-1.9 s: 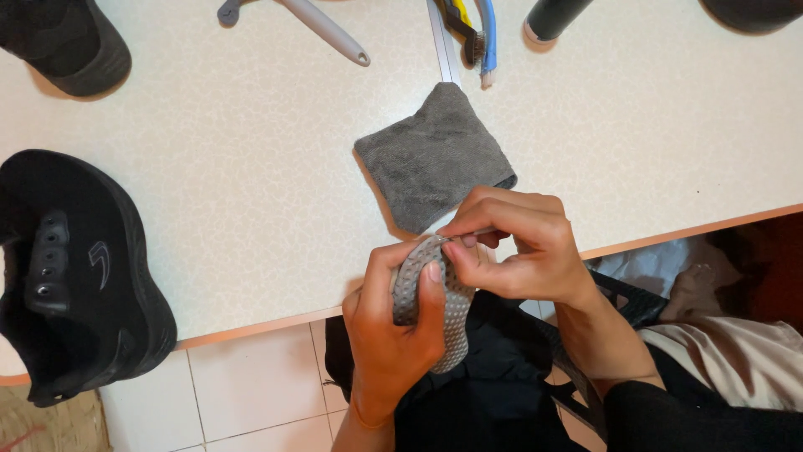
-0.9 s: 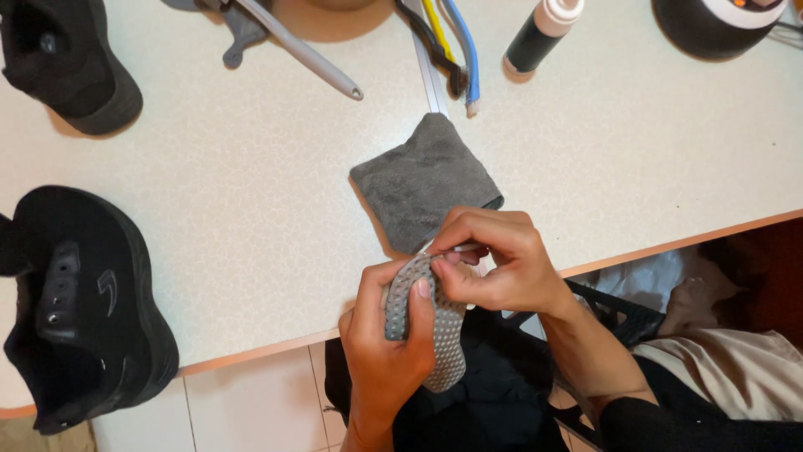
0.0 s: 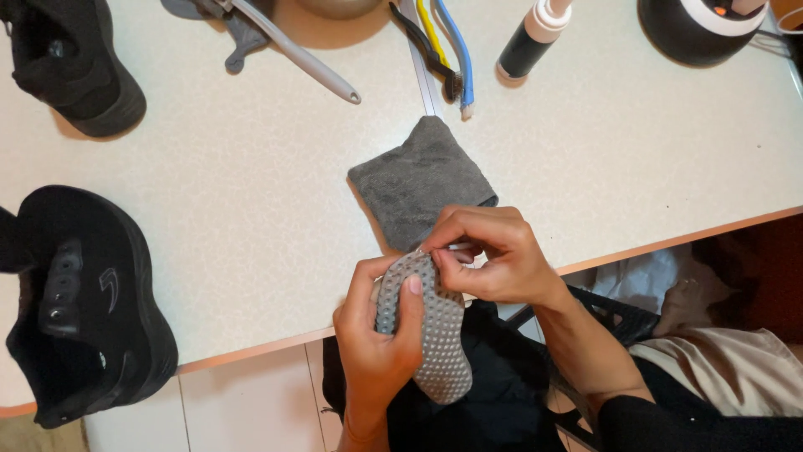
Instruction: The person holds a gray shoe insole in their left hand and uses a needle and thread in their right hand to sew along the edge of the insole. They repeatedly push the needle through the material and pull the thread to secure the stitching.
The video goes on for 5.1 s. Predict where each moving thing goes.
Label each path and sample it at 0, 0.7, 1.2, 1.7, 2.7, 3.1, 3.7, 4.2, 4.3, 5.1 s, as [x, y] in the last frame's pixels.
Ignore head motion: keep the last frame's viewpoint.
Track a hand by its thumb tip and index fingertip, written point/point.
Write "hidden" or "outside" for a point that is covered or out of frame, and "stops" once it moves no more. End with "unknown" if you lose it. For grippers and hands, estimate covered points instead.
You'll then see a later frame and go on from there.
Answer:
gray dimpled shoe insole: [427, 326] [421, 317] [414, 321] [402, 326] [393, 320] [391, 319] [389, 318] [382, 317] [375, 321] [345, 334]
thin metal hooked needle tool: [468, 246] [468, 242] [471, 241] [496, 239] [516, 237] [492, 244] [489, 249] [483, 247] [482, 252] [472, 274]
left hand: [413, 278]/[410, 270] [414, 276]/[412, 269] [412, 280]/[411, 273] [390, 291]/[396, 276] [378, 290]/[376, 274] [379, 289]/[378, 273] [376, 288]/[374, 273] [366, 284]/[365, 268] [357, 288]/[354, 273] [321, 300]/[323, 285]
right hand: [434, 250]/[425, 255] [425, 254]/[429, 253] [437, 252]/[426, 258] [455, 258]/[441, 256] [444, 242]/[436, 238] [420, 259]/[413, 253] [417, 264]/[412, 260] [440, 253]/[424, 249] [443, 259]/[429, 260] [456, 275]/[444, 275]

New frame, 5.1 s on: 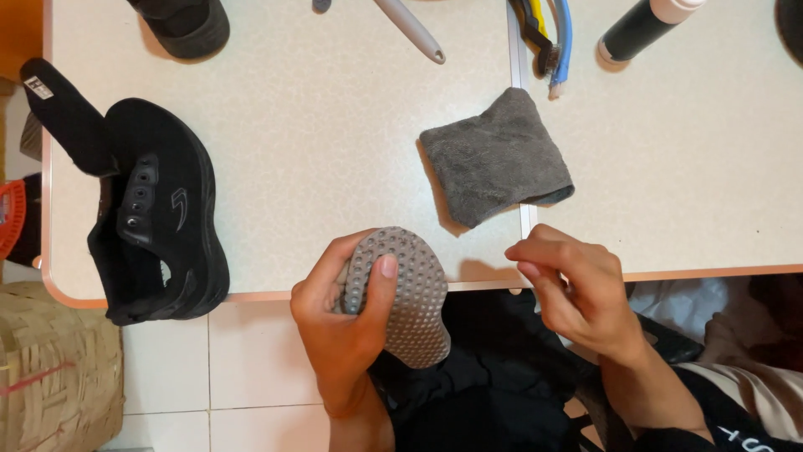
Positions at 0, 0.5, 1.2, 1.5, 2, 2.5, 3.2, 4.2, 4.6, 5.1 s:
gray dimpled shoe insole: [403, 296] [422, 302] [446, 313] [450, 312] [451, 316] [449, 318] [454, 316] [457, 314] [459, 322] [456, 323]
thin metal hooked needle tool: [542, 261] [528, 257] [557, 219] [550, 216] [549, 216] [547, 217] [568, 212] [562, 220] stops
left hand: [386, 257]/[387, 243] [405, 254]/[406, 240] [443, 267]/[439, 255] [452, 266]/[451, 250] [457, 270]/[456, 253] [459, 274]/[457, 259] [463, 274]/[465, 255] [469, 272]/[474, 245] [468, 275]/[474, 257] [468, 276]/[473, 255]
right hand: [524, 259]/[511, 256] [510, 260]/[505, 258] [494, 237]/[480, 232] [489, 238]/[470, 234] [492, 235]/[468, 235] [501, 238]/[467, 240] [503, 245]/[482, 244] [501, 242]/[486, 247] [500, 254]/[490, 258] [500, 255]/[489, 255]

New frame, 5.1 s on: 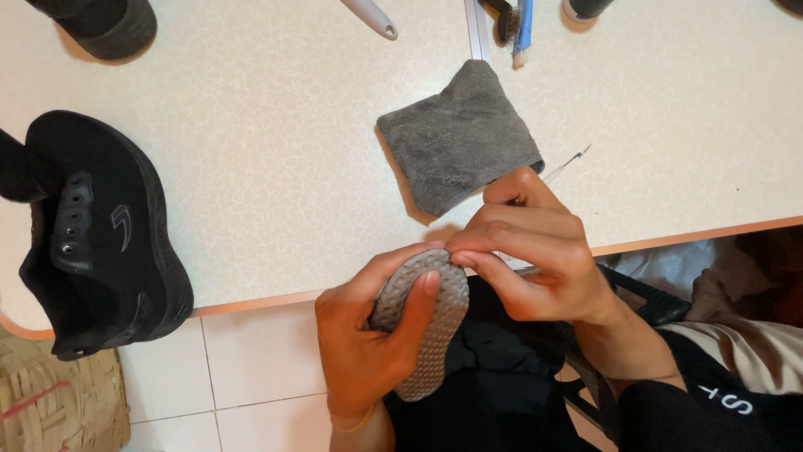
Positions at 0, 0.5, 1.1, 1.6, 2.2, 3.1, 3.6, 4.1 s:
thin metal hooked needle tool: [519, 201] [522, 213] [524, 230] [520, 220] [514, 220] [503, 237] [532, 231] [501, 244]
left hand: [430, 273]/[437, 249] [433, 277]/[438, 248] [425, 281]/[430, 265] [433, 281]/[434, 272] [436, 282]/[440, 266] stops
right hand: [461, 248]/[452, 248] [462, 243]/[449, 246] [466, 262]/[469, 256] [459, 264]/[468, 260] [454, 257]/[477, 264] [456, 251]/[486, 260] [455, 256]/[480, 267] [457, 257]/[479, 266]

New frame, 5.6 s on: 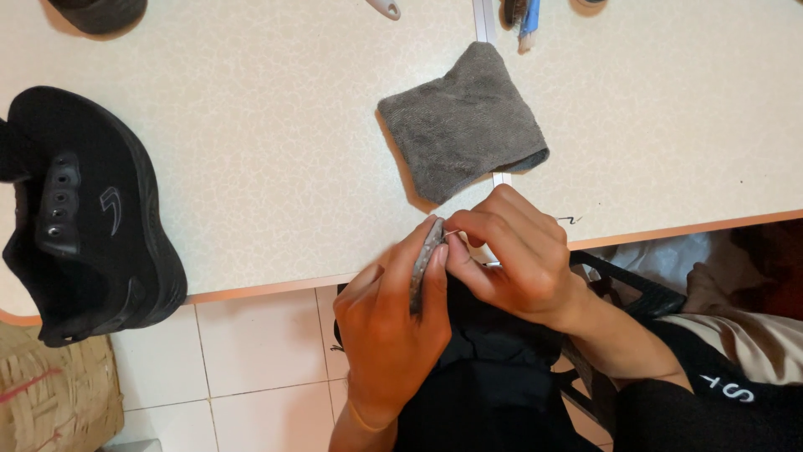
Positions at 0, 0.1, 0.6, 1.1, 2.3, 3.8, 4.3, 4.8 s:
gray dimpled shoe insole: [424, 276] [420, 276] [419, 303] [411, 305] [417, 307] stops
thin metal hooked needle tool: [511, 227] [507, 225] [517, 246] [527, 272] [518, 220] [522, 217] [522, 215] [518, 212]
left hand: [438, 248]/[434, 220] [432, 250]/[433, 224] [422, 257]/[428, 234] [410, 256]/[419, 238] [424, 266]/[421, 251] stops
right hand: [451, 225]/[455, 227] [446, 230]/[453, 229] [481, 251]/[481, 259] [500, 284]/[486, 277] [462, 236]/[451, 236] [470, 231]/[464, 241] [468, 233]/[467, 248] [465, 232]/[458, 239]

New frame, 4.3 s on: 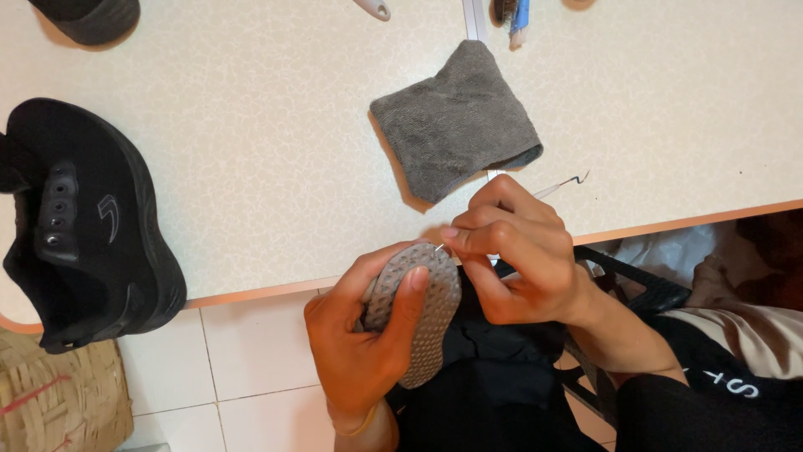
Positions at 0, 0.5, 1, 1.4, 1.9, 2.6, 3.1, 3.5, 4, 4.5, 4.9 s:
gray dimpled shoe insole: [415, 313] [411, 312] [411, 312] [408, 311] [410, 313] [411, 313] [415, 316] [417, 318] [408, 294] [414, 301] [432, 314]
thin metal hooked needle tool: [512, 212] [507, 209] [505, 212] [508, 211] [505, 213] [504, 214] [505, 216] [499, 223] [512, 235] [506, 222] [533, 258]
left hand: [417, 269]/[418, 251] [413, 271]/[415, 254] [412, 266]/[413, 252] [406, 268]/[409, 251] [408, 269]/[411, 252] [411, 270]/[411, 252] [418, 273]/[420, 256] [420, 274]/[421, 260] [418, 262]/[414, 239] [425, 269]/[424, 246] [443, 264]/[446, 250]
right hand: [459, 232]/[458, 247] [456, 231]/[449, 238] [453, 236]/[448, 244] [458, 234]/[448, 245] [456, 234]/[448, 241] [460, 238]/[454, 246] [457, 247]/[458, 247] [465, 243]/[461, 248] [437, 248]/[443, 243] [449, 231]/[459, 230] [479, 272]/[537, 277]

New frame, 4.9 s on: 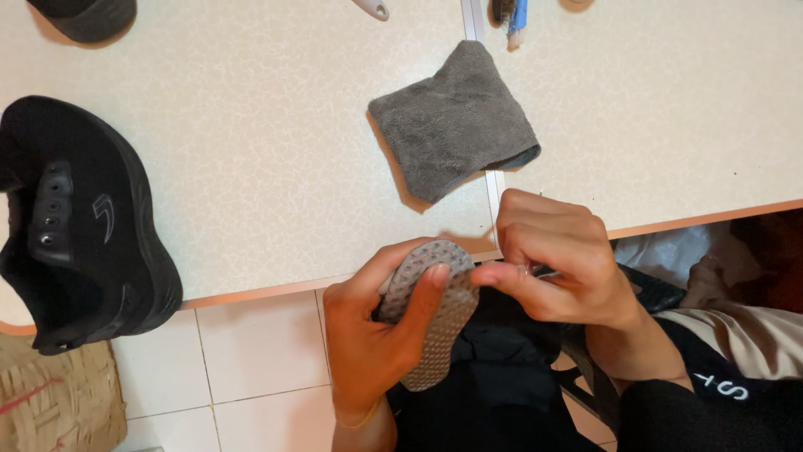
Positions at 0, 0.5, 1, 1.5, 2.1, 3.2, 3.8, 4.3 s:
gray dimpled shoe insole: [429, 314] [444, 306] [441, 319] [436, 320] [441, 337] [436, 309] [425, 309] [423, 298]
thin metal hooked needle tool: [529, 257] [528, 213] [532, 206] [525, 206] [494, 215] [505, 219] [512, 218] [519, 222]
left hand: [440, 264]/[443, 250] [452, 272]/[454, 255] [452, 279]/[454, 262] [451, 278]/[452, 258] [453, 298]/[460, 278] [447, 279]/[447, 260] [432, 277]/[435, 255] [438, 273]/[442, 263]
right hand: [476, 272]/[533, 277] [483, 252]/[475, 249] [479, 246]/[472, 253] [469, 241]/[464, 249] [470, 261]/[465, 268] [464, 246]/[460, 244] [457, 250]/[457, 246] [459, 263]/[464, 257]

